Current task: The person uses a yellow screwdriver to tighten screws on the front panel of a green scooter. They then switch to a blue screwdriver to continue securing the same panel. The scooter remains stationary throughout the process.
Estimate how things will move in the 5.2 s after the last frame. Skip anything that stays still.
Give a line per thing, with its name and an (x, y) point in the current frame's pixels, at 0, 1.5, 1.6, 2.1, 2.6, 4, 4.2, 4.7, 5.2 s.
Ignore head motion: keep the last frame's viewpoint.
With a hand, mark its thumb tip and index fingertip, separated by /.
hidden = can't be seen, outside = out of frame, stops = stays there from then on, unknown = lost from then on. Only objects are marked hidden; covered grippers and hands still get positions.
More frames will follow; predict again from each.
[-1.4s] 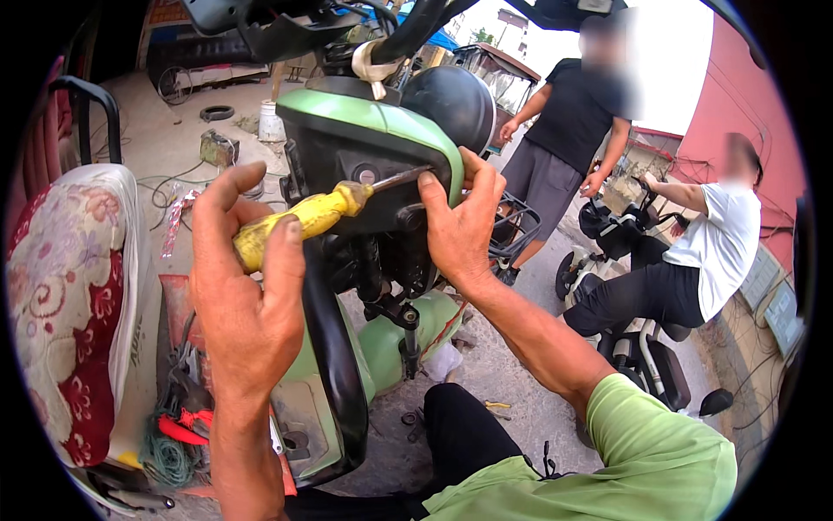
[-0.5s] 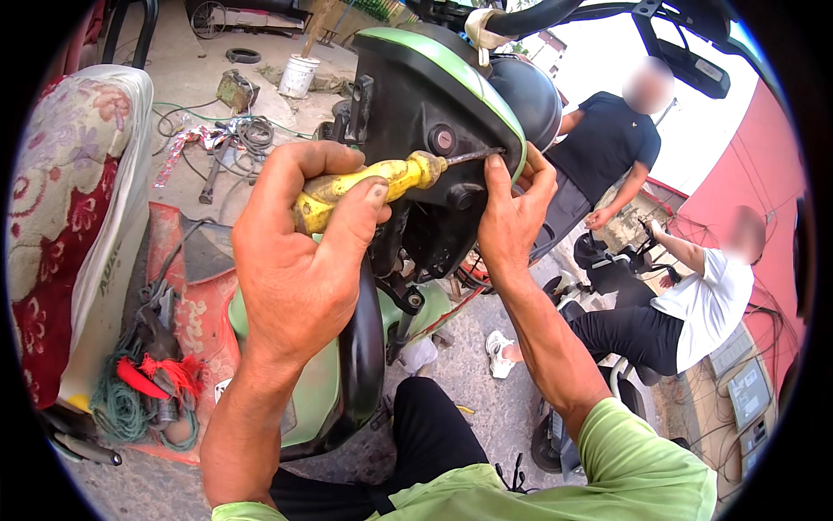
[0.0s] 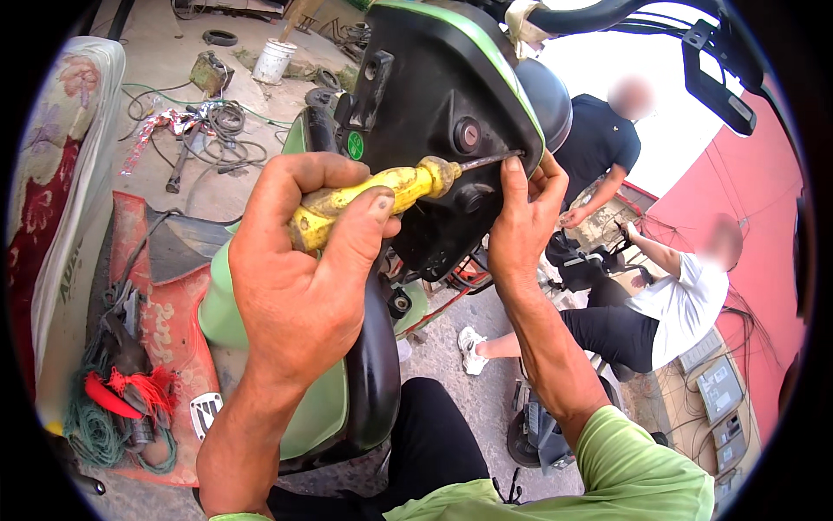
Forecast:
yellow-handled screwdriver: (393, 191) (384, 191) (383, 188) (383, 186) (375, 193) (382, 189) (383, 190) (394, 213) (188, 267)
left hand: (375, 198)/(357, 175) (367, 220)/(342, 175) (368, 217)/(341, 173) (371, 214)/(336, 173) (368, 222)/(341, 176) (367, 226)/(359, 173) (371, 236)/(376, 168) (317, 214)/(317, 174) (146, 307)/(168, 274)
right hand: (511, 159)/(534, 152) (520, 165)/(541, 148) (519, 165)/(541, 149) (514, 166)/(542, 148) (542, 172)/(539, 153) (543, 180)/(529, 151) (543, 177)/(538, 153) (524, 193)/(542, 162) (494, 202)/(523, 179)

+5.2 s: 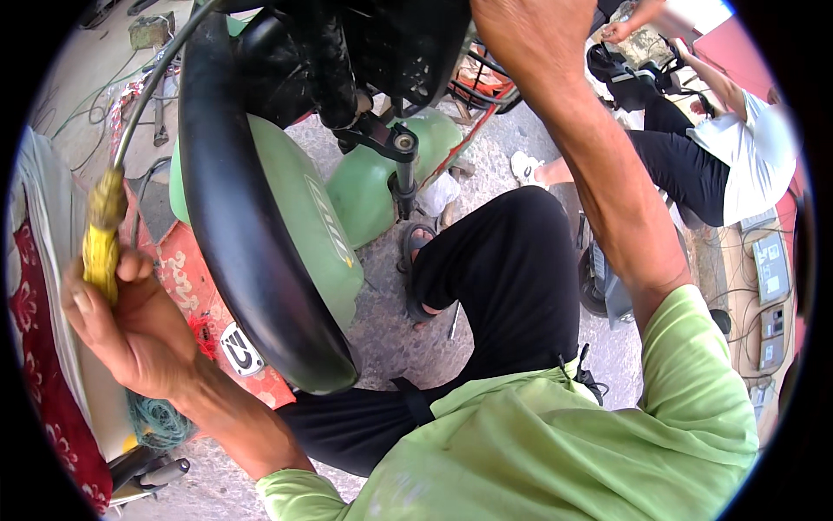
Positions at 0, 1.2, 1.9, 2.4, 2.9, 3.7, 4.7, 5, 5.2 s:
left hand: (83, 308)/(88, 263) (361, 371)/(351, 364) (357, 251)/(346, 257) (345, 262)/(339, 270) (410, 264)/(407, 259) outside unknown

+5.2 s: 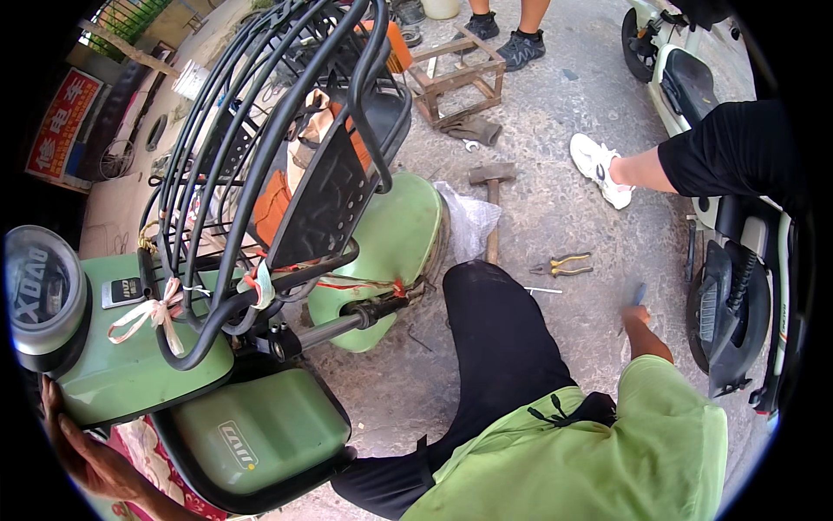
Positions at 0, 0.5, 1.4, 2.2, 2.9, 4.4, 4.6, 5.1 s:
blue-handled screwdriver: (638, 297) (566, 259) (88, 404) (84, 392) (115, 463) (144, 507) (145, 507) (145, 481)
small dark screw: hidden hidden hidden hidden (77, 389) (76, 385) (76, 382) (69, 375)
left hand: (59, 419)/(43, 384) (65, 413)/(51, 388) (71, 395)/(55, 390) (94, 446)/(54, 406) unknown
right hand: (627, 308)/(635, 308) (570, 270)/(570, 268) (68, 407)/(84, 402) (59, 384)/(73, 368) (67, 391)/(77, 376) (65, 384)/(75, 372) (64, 382)/(74, 368) (65, 387)/(73, 365)

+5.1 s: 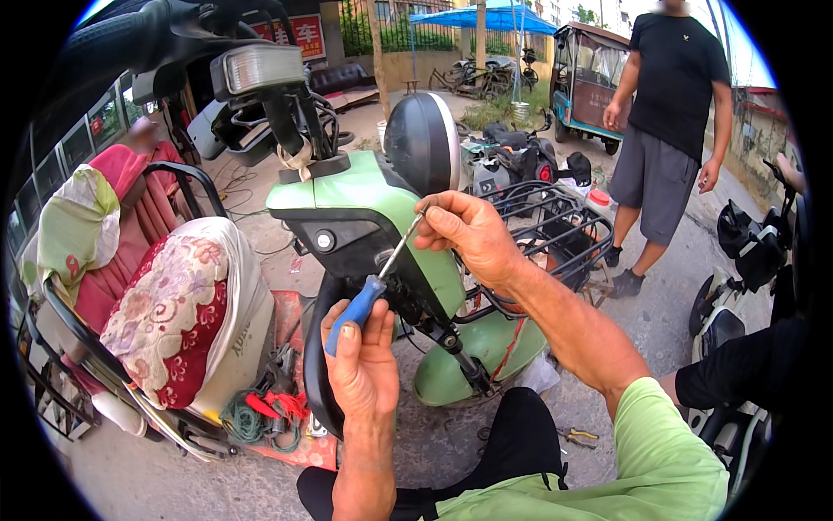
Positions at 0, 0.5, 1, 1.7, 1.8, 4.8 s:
blue-handled screwdriver: (363, 302) (326, 330) (271, 330) (296, 289) (297, 288) hidden
small dark screw: (424, 210) (388, 219) (330, 235) (316, 242) (313, 242) hidden
left hand: (347, 328)/(342, 303) (308, 363)/(306, 329) (249, 358)/(255, 327) (282, 310)/(295, 275) (283, 310)/(296, 275) (512, 423)/(513, 410)
right hand: (431, 210)/(417, 210) (420, 227)/(412, 198) (419, 245)/(412, 194) (397, 227)/(439, 177) (397, 227)/(440, 176) (381, 251)/(402, 206)

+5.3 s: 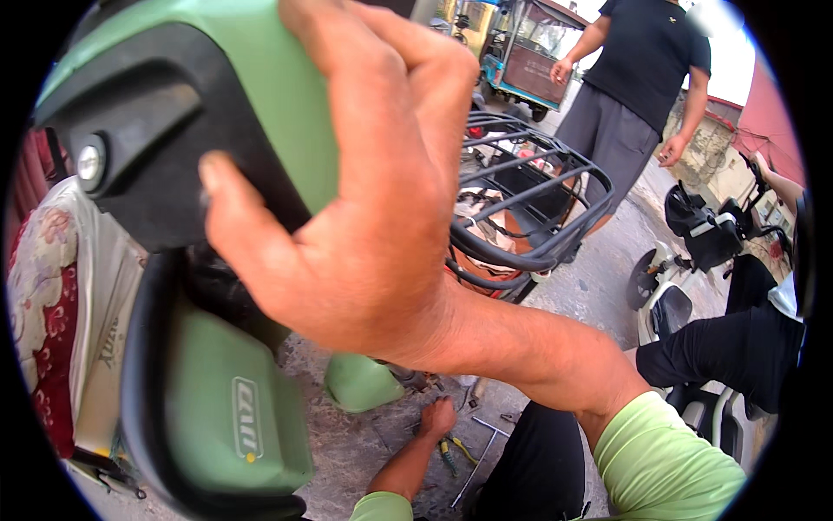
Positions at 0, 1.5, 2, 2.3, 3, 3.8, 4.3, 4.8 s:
blue-handled screwdriver: hidden (249, 352) (66, 274) (72, 293) (99, 374) (100, 380) (99, 380) (126, 366)
small dark screw: hidden hidden (268, 152) (281, 134) (292, 138) (292, 142) (298, 141) (306, 140)
left hand: (448, 410)/(447, 406) (152, 166)/(178, 189) unknown
right hand: (258, 163)/outside (274, 156)/(282, 138) (287, 130)/(285, 148) (304, 121)/(297, 138) (324, 101)/(296, 136) (318, 107)/(296, 136) unknown

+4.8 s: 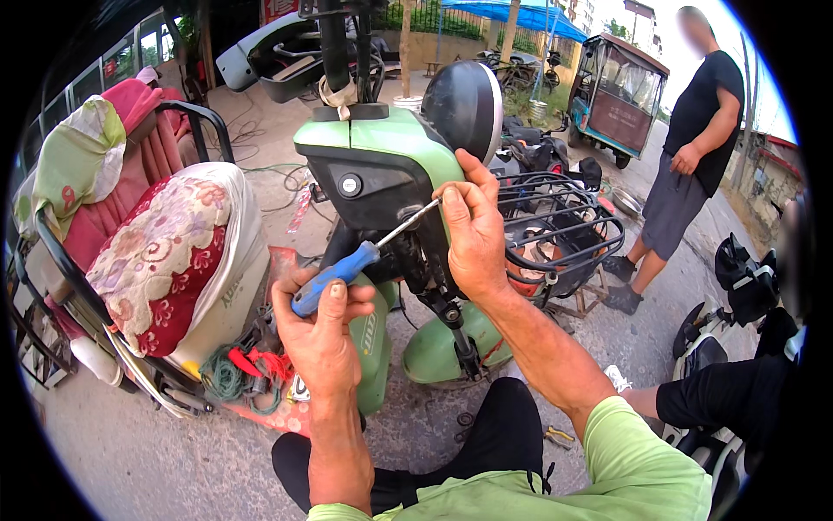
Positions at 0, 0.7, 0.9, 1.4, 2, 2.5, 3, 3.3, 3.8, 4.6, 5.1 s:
blue-handled screwdriver: (348, 268) (348, 269) (347, 268) (307, 269) (291, 259) (301, 236) (318, 228) (320, 225) (321, 219) (332, 228) (337, 230)
small dark screw: (439, 201) (436, 193) (436, 191) (407, 179) (391, 184) (384, 179) (365, 184) (361, 183) (359, 181) (342, 185) (345, 181)
left hand: (331, 280)/(313, 273) (326, 281)/(317, 274) (323, 282)/(314, 273) (275, 286)/(272, 276) (259, 267)/(268, 259) (269, 242)/(277, 233) (292, 229)/(299, 223) (292, 225)/(300, 220) (297, 218)/(301, 212) (325, 240)/(315, 223) (335, 254)/(313, 220)
right hand: (447, 191)/(435, 198) (447, 190)/(431, 192) (449, 193)/(433, 188) (430, 198)/(454, 155) (439, 195)/(457, 157) (430, 197)/(471, 148) (435, 193)/(476, 142) (432, 194)/(476, 142) (431, 195)/(477, 143) (426, 191)/(473, 137) unknown

